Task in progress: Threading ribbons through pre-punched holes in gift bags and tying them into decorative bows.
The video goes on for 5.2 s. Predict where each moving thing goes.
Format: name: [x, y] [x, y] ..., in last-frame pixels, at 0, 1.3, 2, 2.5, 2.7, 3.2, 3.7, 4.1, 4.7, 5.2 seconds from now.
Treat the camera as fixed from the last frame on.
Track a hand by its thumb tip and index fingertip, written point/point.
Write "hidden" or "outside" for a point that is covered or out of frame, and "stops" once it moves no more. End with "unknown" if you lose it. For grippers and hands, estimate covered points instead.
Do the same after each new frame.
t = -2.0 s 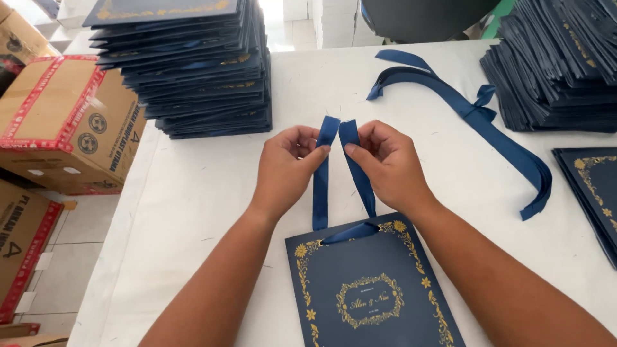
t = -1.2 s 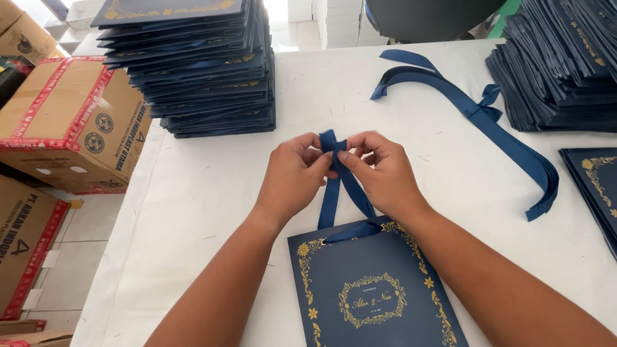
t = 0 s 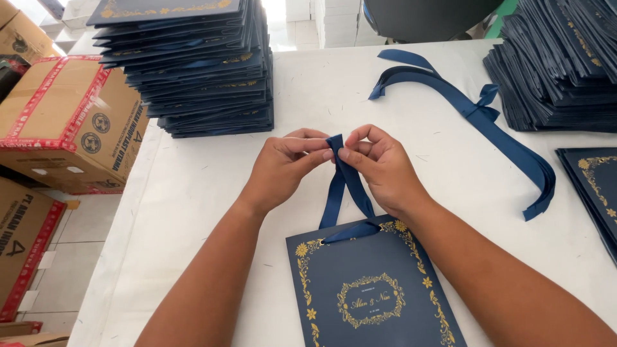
navy gift bag with gold border: [370, 297] [366, 264] [367, 239] [364, 245] [364, 245] [364, 245] [364, 249] [366, 246] [374, 243] [367, 247]
blue satin ribbon: [343, 175] [333, 159] [340, 163] [332, 159] [333, 158] [331, 158] [335, 166] [340, 162] [351, 154] [346, 168]
left hand: [336, 152]/[338, 137] [301, 124]/[298, 130] [327, 161]/[322, 122] [321, 169]/[316, 110] [327, 167]/[322, 106] [320, 168]/[308, 111] [325, 157]/[326, 108] [331, 154]/[323, 106] [341, 151]/[334, 113] [342, 144]/[339, 136]
right hand: [342, 149]/[344, 145] [338, 164]/[345, 154] [339, 159]/[336, 161] [336, 160]/[339, 167] [336, 163]/[339, 165] [338, 157]/[338, 163] [338, 160]/[336, 169] [341, 159]/[340, 166] [351, 147]/[358, 159] [350, 151]/[350, 148]

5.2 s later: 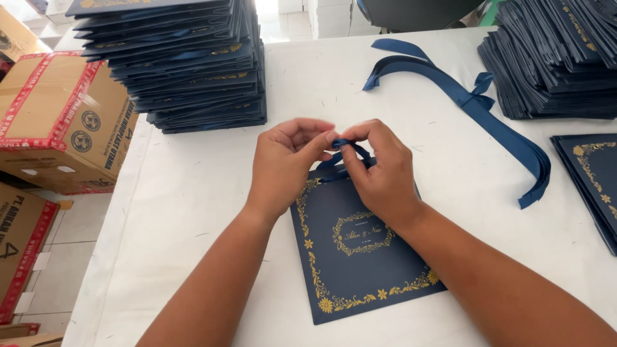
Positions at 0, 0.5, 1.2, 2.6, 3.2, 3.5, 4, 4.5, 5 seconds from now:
blue satin ribbon: [341, 159] [344, 162] [335, 166] [334, 157] [334, 170] [335, 169] [335, 171] [334, 172] [333, 167]
left hand: [337, 135]/[334, 126] [342, 145]/[338, 140] [326, 137]/[328, 136] [318, 131]/[325, 140] [329, 138]/[334, 141] [323, 134]/[330, 139] [320, 142]/[325, 138] [317, 141]/[322, 140] [319, 125]/[325, 129]
right hand: [346, 142]/[345, 138] [345, 143]/[347, 141] [334, 145]/[338, 143] [337, 141]/[337, 148] [334, 148]/[337, 147] [337, 144]/[336, 145] [335, 146]/[333, 148] [331, 148]/[330, 157] [333, 144]/[330, 151]

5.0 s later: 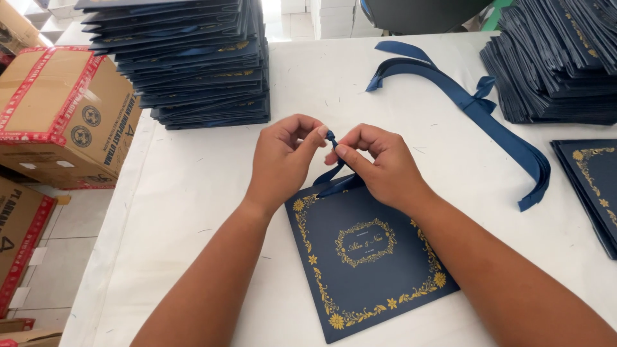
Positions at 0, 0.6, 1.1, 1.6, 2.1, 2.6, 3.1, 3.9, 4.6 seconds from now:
blue satin ribbon: [336, 169] [350, 171] [348, 168] [341, 168] stops
left hand: [324, 127]/[329, 131] [347, 153]/[357, 156] [340, 155]/[348, 162] [346, 145]/[348, 133] [344, 147]/[338, 142] [344, 146]/[343, 138] [342, 149]/[338, 143] [341, 145]/[337, 143] [340, 144]/[343, 144]
right hand: [336, 146]/[333, 153] [343, 147]/[348, 140] [355, 137]/[353, 133] [350, 138]/[350, 139] [350, 137]/[347, 143] [349, 141]/[349, 141] [346, 145]/[345, 143] [362, 132]/[359, 142] [346, 144]/[343, 143]

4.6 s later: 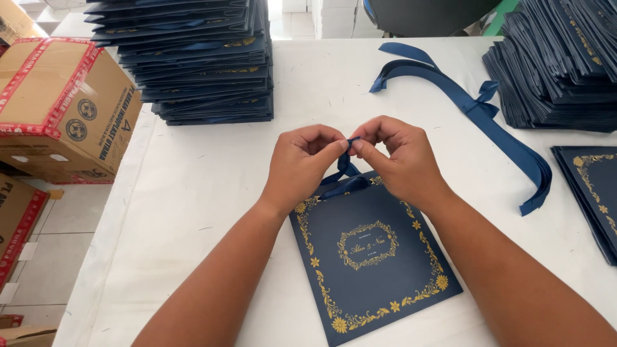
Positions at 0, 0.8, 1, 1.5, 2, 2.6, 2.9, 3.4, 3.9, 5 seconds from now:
navy gift bag with gold border: [368, 249] [368, 249] [368, 249] [368, 249] [368, 249] [368, 249] [368, 249] [372, 239] [370, 237] [449, 296]
blue satin ribbon: [345, 168] [346, 167] [346, 167] [347, 169] [350, 174] [348, 174] [351, 174] [341, 132] [344, 133] [452, 317]
left hand: [346, 143]/[350, 142] [349, 142]/[352, 142] [351, 141]/[352, 141] [350, 150]/[352, 149] [356, 151]/[358, 151] [354, 155]/[358, 154] [353, 166]/[349, 157] [313, 134]/[323, 136] [314, 137]/[323, 139] outside
right hand: [352, 143]/[349, 142] [365, 150]/[364, 137] [363, 151]/[363, 147] [370, 130]/[368, 135] [360, 155]/[360, 149] [366, 152]/[367, 148] [360, 138]/[364, 126] [375, 134]/[369, 139] [376, 135]/[371, 144] [497, 284]/[502, 281]

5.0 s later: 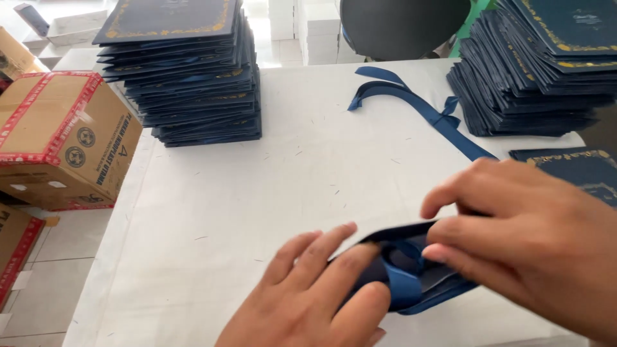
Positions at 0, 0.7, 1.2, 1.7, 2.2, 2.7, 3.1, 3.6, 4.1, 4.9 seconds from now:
navy gift bag with gold border: [410, 270] [408, 271] [409, 270] [399, 257] [381, 203] [353, 250] [355, 242] [362, 245] stops
blue satin ribbon: [403, 278] [421, 299] [411, 297] [398, 287] [354, 206] hidden hidden hidden hidden hidden
blue satin ribbon: hidden hidden hidden hidden hidden hidden hidden [455, 133] [404, 143] [449, 205]
left hand: [379, 317]/[368, 305] [401, 333]/[391, 287] [392, 319]/[371, 276] [381, 320]/[333, 288] [294, 192]/[289, 156] [314, 212]/[326, 179] [360, 218]/[352, 176] [380, 261]/[378, 173] [320, 170]/[332, 178] [343, 201]/[337, 187]
right hand: [434, 247]/[443, 248] outside/[417, 272] [445, 319]/[439, 283] [458, 298]/[445, 262] [439, 252]/[424, 215] [431, 186]/[447, 177] [464, 147]/[474, 147] [460, 135]/[472, 154] [460, 125]/[459, 119] [349, 186]/[346, 187]

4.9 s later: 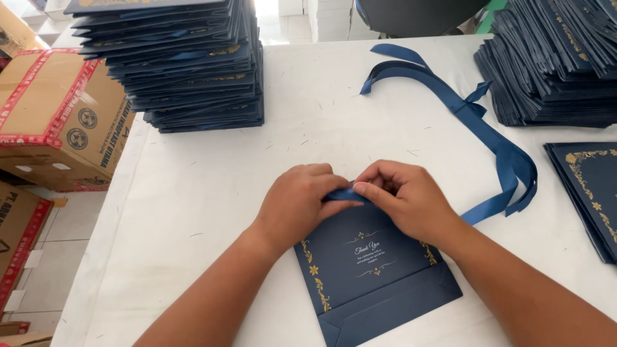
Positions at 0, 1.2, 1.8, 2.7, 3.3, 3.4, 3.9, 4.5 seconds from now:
blue satin ribbon: [477, 212] [469, 206] [471, 204] [471, 201] [471, 202] [471, 204] [472, 202] [494, 201]
left hand: [353, 202]/[347, 186] [359, 181]/[359, 167] [351, 181]/[353, 178] [355, 188]/[357, 184] [349, 191]/[355, 186] [348, 192]/[355, 186] [354, 188]/[351, 175] [363, 213]/[359, 179]
right hand: [361, 185]/[356, 186] [354, 188]/[357, 176] [362, 178]/[360, 181] [364, 187]/[364, 187] [363, 191]/[364, 185] [369, 174]/[356, 187] [362, 184]/[361, 187] [385, 182]/[389, 185]

